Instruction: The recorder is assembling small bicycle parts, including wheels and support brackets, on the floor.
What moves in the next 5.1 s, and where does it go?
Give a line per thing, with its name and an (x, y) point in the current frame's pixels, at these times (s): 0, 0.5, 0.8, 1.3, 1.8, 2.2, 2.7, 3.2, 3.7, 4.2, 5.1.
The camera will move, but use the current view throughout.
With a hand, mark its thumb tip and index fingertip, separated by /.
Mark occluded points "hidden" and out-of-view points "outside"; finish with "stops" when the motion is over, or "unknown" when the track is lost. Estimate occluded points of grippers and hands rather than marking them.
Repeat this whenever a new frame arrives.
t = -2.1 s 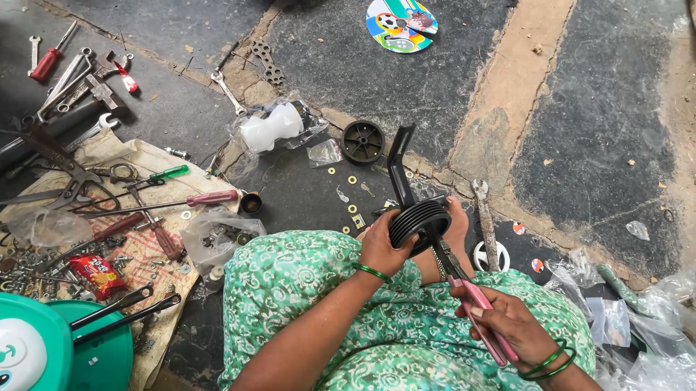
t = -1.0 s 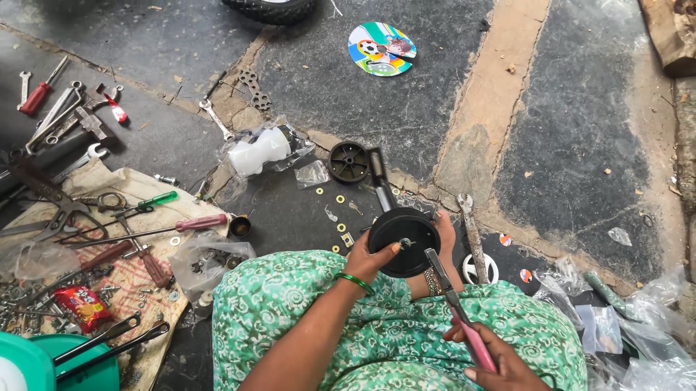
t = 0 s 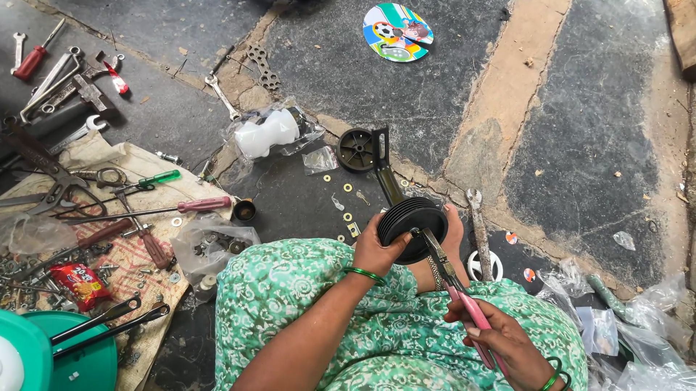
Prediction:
black training wheel with metal bracket: (412, 229) (415, 235) (416, 240) (419, 241) (415, 244) (411, 239) (413, 239) (415, 241) (413, 247) (410, 245) (418, 240)
pink-handled pliers: (460, 293) (464, 295) (464, 297) (461, 297) (455, 295) (480, 290) (464, 266) (463, 262) (461, 270) (456, 269) (482, 297)
left hand: (409, 236)/(398, 217) (411, 242)/(397, 218) (411, 248)/(399, 223) (414, 251)/(401, 226) (412, 249)/(401, 233) (408, 242)/(406, 233) (411, 242)/(404, 230) (413, 244)/(402, 231) (410, 248)/(399, 236) (408, 246)/(400, 236) (416, 243)/(412, 229)
right hand: (470, 326)/(453, 304) (491, 328)/(465, 304) (493, 329)/(468, 308) (470, 334)/(460, 319) (458, 335)/(456, 310) (488, 338)/(480, 309) (492, 315)/(480, 288) (494, 312)/(486, 289) (491, 315)/(478, 294) (483, 310)/(470, 292) (499, 344)/(490, 320)

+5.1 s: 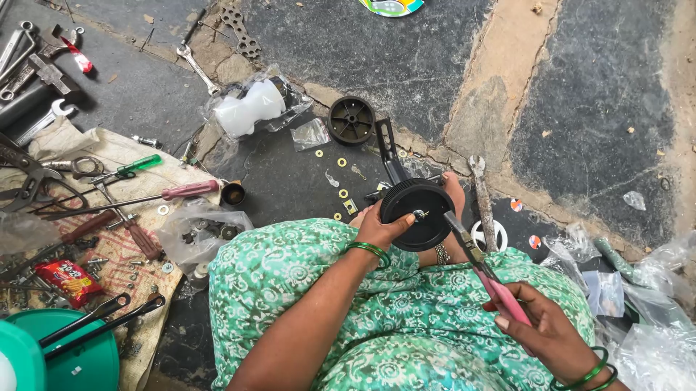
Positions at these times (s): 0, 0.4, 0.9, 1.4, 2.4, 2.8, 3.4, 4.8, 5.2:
black training wheel with metal bracket: (416, 214) (422, 215) (424, 213) (420, 211) (426, 221) (430, 237) (433, 247) (431, 249) (438, 246)
pink-handled pliers: (484, 272) (477, 270) (469, 265) (452, 262) (492, 263) (488, 267) (487, 271) (470, 284) (502, 311)
left hand: (414, 218)/(409, 203) (420, 220)/(400, 201) (423, 222)/(404, 200) (419, 218)/(399, 199) (424, 222)/(416, 211) (429, 236)/(397, 222) (434, 247)/(401, 230) (431, 249)/(403, 231) (442, 244)/(407, 234)
right hand: (501, 319)/(492, 294) (493, 306)/(483, 291) (478, 303)/(474, 290) (448, 308)/(450, 284) (519, 316)/(509, 288) (518, 314)/(511, 295) (524, 313)/(511, 303) (486, 316)/(488, 311) (513, 357)/(507, 333)

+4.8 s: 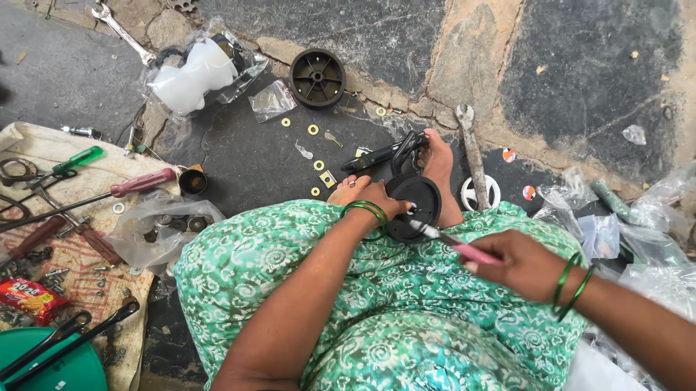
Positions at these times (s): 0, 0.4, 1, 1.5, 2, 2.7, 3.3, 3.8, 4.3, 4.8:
black training wheel with metal bracket: (412, 209) (419, 206) (415, 217) (356, 284) (341, 301) (335, 299) (336, 300) (324, 301) (325, 296) (325, 292)
pink-handled pliers: (451, 242) (486, 265) (469, 187) (379, 218) (353, 222) (346, 225) (349, 225) (416, 272) (401, 307) (404, 307)
left hand: (412, 209)/(383, 193) (422, 204)/(387, 196) (409, 233)/(395, 207) (357, 299)/(354, 289) (340, 334)/(309, 264) (337, 332)/(314, 277) (335, 327)/(326, 268) (324, 310)/(316, 262) (328, 304)/(313, 261) (328, 301)/(315, 258)
right hand: (467, 273)/(470, 267) (498, 309)/(492, 285) (456, 237)/(458, 211) (383, 290)/(381, 246) (367, 285)/(359, 247) (361, 293)/(350, 256) (354, 265)/(350, 244) (431, 310)/(417, 280) (437, 341)/(415, 315) (436, 342)/(420, 322)

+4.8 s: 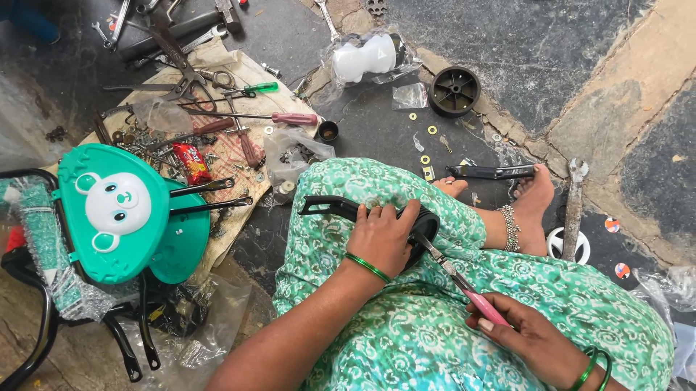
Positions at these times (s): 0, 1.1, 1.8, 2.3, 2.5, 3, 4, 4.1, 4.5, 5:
pink-handled pliers: (463, 286) (459, 286) (469, 257) (457, 257) (456, 252) (452, 249) (474, 276) (481, 272) (475, 253) (461, 255)
left hand: (406, 243)/(413, 201) (404, 246)/(408, 202) (398, 245)/(407, 208) (396, 240)/(407, 212) (395, 243)/(405, 213) (395, 245)/(405, 215) (401, 249)/(412, 206) stops
right hand: (484, 324)/(472, 308) (493, 311)/(460, 301) (520, 301)/(497, 268) (510, 302)/(492, 265) (514, 297)/(499, 267) (482, 258)/(476, 231) (495, 319)/(499, 279) (507, 319)/(514, 296) (513, 294)/(523, 290) (499, 289)/(502, 277)

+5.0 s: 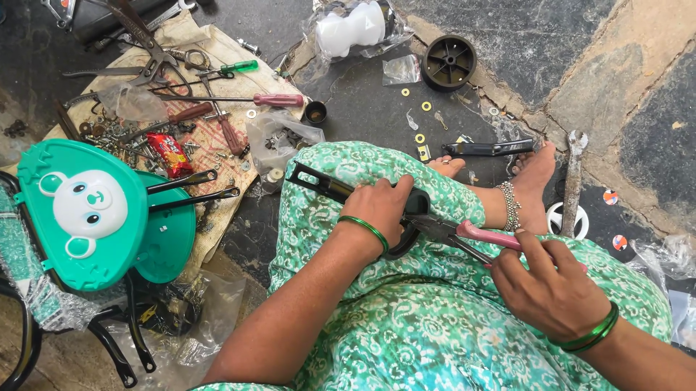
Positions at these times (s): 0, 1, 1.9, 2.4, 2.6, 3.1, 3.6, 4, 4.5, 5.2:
pink-handled pliers: (459, 236) (461, 248) (476, 272) (464, 263) (463, 262) (454, 260) (458, 258) (493, 271) (463, 255) (461, 251)
right hand: (500, 271)/(503, 258) (494, 291)/(486, 234) (483, 317)/(490, 303) (474, 303)/(480, 289) (470, 307)/(476, 292) (469, 310)/(476, 299) (497, 307)/(493, 290) (515, 329)/(515, 307) (485, 315)/(488, 292) (497, 314)/(484, 282)

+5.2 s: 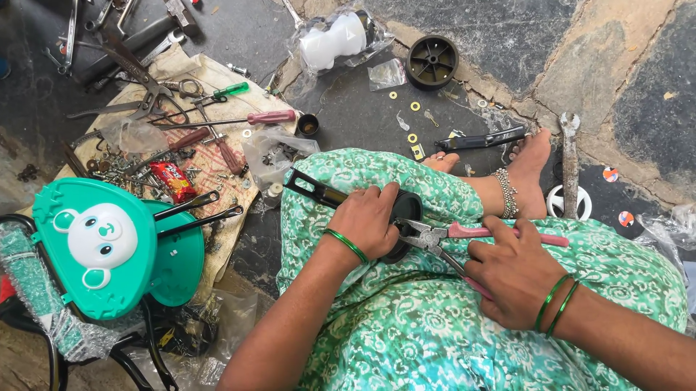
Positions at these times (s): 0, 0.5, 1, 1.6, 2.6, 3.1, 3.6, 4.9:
pink-handled pliers: (445, 242) (443, 245) (444, 250) (448, 249) (448, 245) (448, 242) (444, 244) (625, 195)
left hand: (388, 224)/(390, 189) (386, 225)/(391, 186) (386, 224)/(393, 185) (390, 223)/(394, 182) (392, 221)/(395, 182) (391, 219)/(395, 182) (388, 217)/(394, 179) (384, 209)/(374, 178)
right hand: (484, 300)/(470, 270) (478, 299)/(473, 280) (477, 295)/(477, 283) (476, 313)/(470, 283) (482, 311)/(475, 280) (479, 301)/(478, 277) (477, 296)/(480, 284) (604, 200)/(613, 208)

